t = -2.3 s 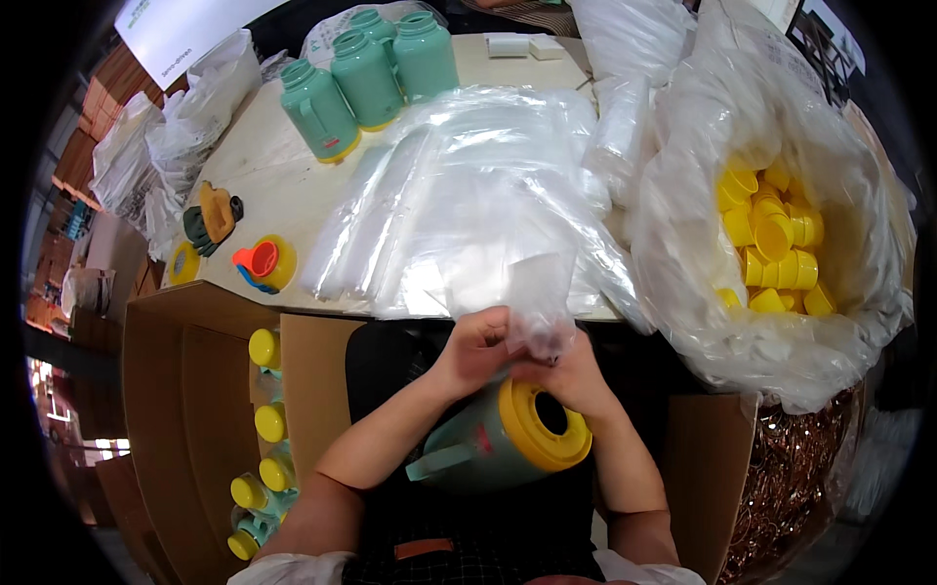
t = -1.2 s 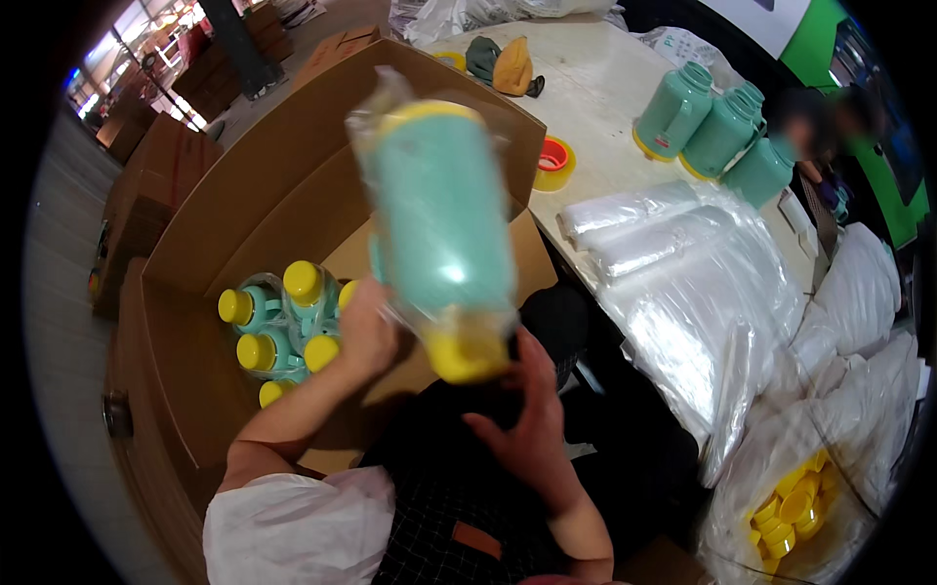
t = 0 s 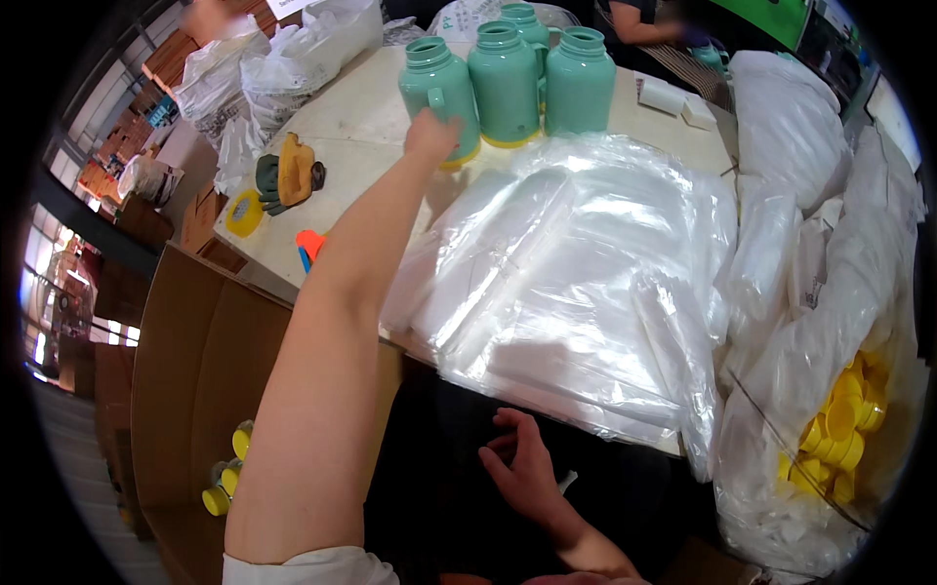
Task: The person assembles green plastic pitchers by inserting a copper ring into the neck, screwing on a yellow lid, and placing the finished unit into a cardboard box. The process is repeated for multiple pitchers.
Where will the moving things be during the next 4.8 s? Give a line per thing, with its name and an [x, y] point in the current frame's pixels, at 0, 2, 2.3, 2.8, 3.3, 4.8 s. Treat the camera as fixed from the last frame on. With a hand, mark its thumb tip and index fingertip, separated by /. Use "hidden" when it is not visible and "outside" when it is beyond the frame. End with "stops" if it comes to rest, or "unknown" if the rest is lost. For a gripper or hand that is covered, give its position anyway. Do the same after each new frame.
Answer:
green plastic pitcher: [439, 99] [488, 559] [485, 548] [480, 539] [492, 551] [485, 570]
copper ring: hidden [511, 521] [514, 511] [502, 497] [512, 526] [492, 552]
left hand: [453, 122]/[428, 121] [509, 478]/[537, 432] [504, 504]/[517, 452] [472, 490]/[494, 457] [525, 486]/[541, 481] [461, 546]/[492, 490]
right hand: [482, 453]/[501, 415] [548, 528]/[552, 522] [536, 526]/[553, 521] [544, 500]/[534, 486] [524, 481]/[531, 460] [536, 538]/[547, 503]

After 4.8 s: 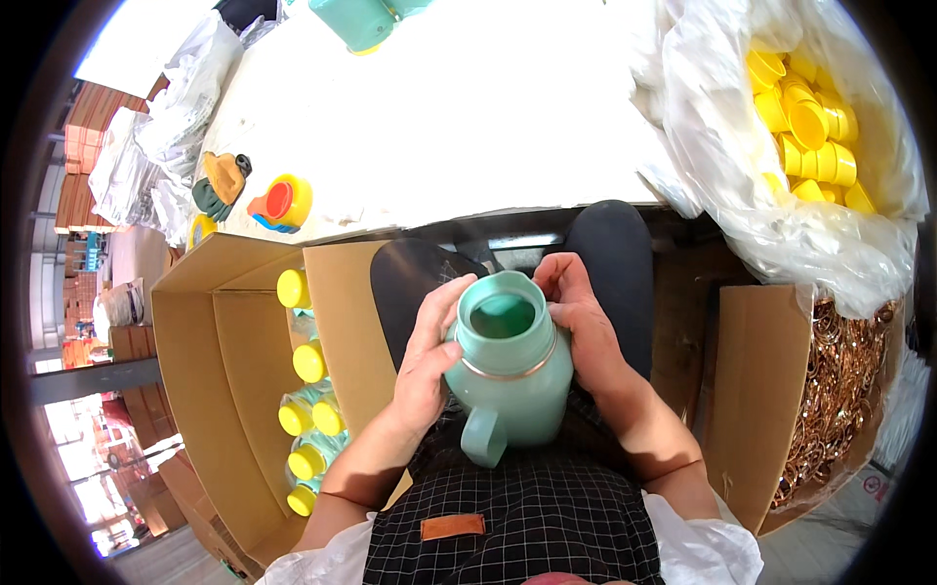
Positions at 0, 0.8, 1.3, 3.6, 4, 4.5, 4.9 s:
green plastic pitcher: [509, 371] [572, 322] [506, 294] [556, 320] [556, 320] [549, 314] [415, 311]
copper ring: [507, 348] [588, 294] [530, 364] hidden hidden hidden hidden
clear plastic bag: hidden hidden hidden [541, 172] [564, 193] [582, 268] [420, 295]
left hand: [465, 345]/[470, 279] [436, 291]/[448, 286] [453, 312]/[474, 301] [528, 149]/[540, 166] [510, 200]/[519, 200] [507, 349]/[504, 327] [424, 401]/[407, 378]
right hand: [544, 316]/[533, 272] [583, 273]/[604, 204] [715, 175]/[717, 165] [562, 214]/[582, 208] [618, 202]/[617, 199] [627, 316]/[634, 309] [477, 393]/[469, 341]

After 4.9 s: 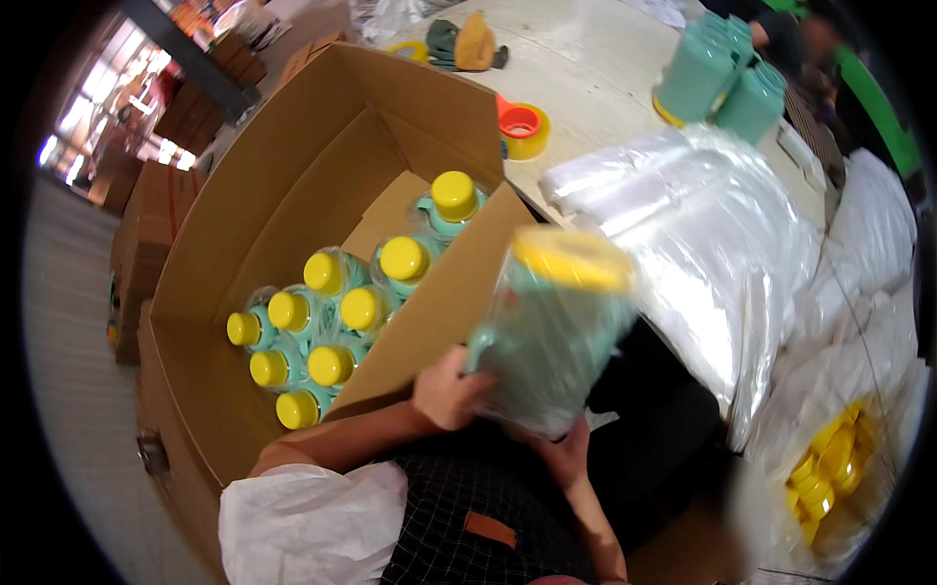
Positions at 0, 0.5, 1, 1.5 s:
green plastic pitcher: [553, 333] [375, 239] [425, 202] hidden
yellow plastic lid: hidden [362, 212] [415, 193] hidden
clear plastic bag: [559, 322] [377, 241] hidden hidden
green plastic pitcher: [694, 73] [694, 73] [694, 73] [627, 76]
left hand: [472, 390]/[487, 366] [357, 266]/[362, 267] [605, 181]/[632, 140] [636, 55]/[619, 50]
right hand: [524, 427]/[551, 385] [471, 406]/[478, 362] [571, 340]/[582, 322] [579, 339]/[595, 318]

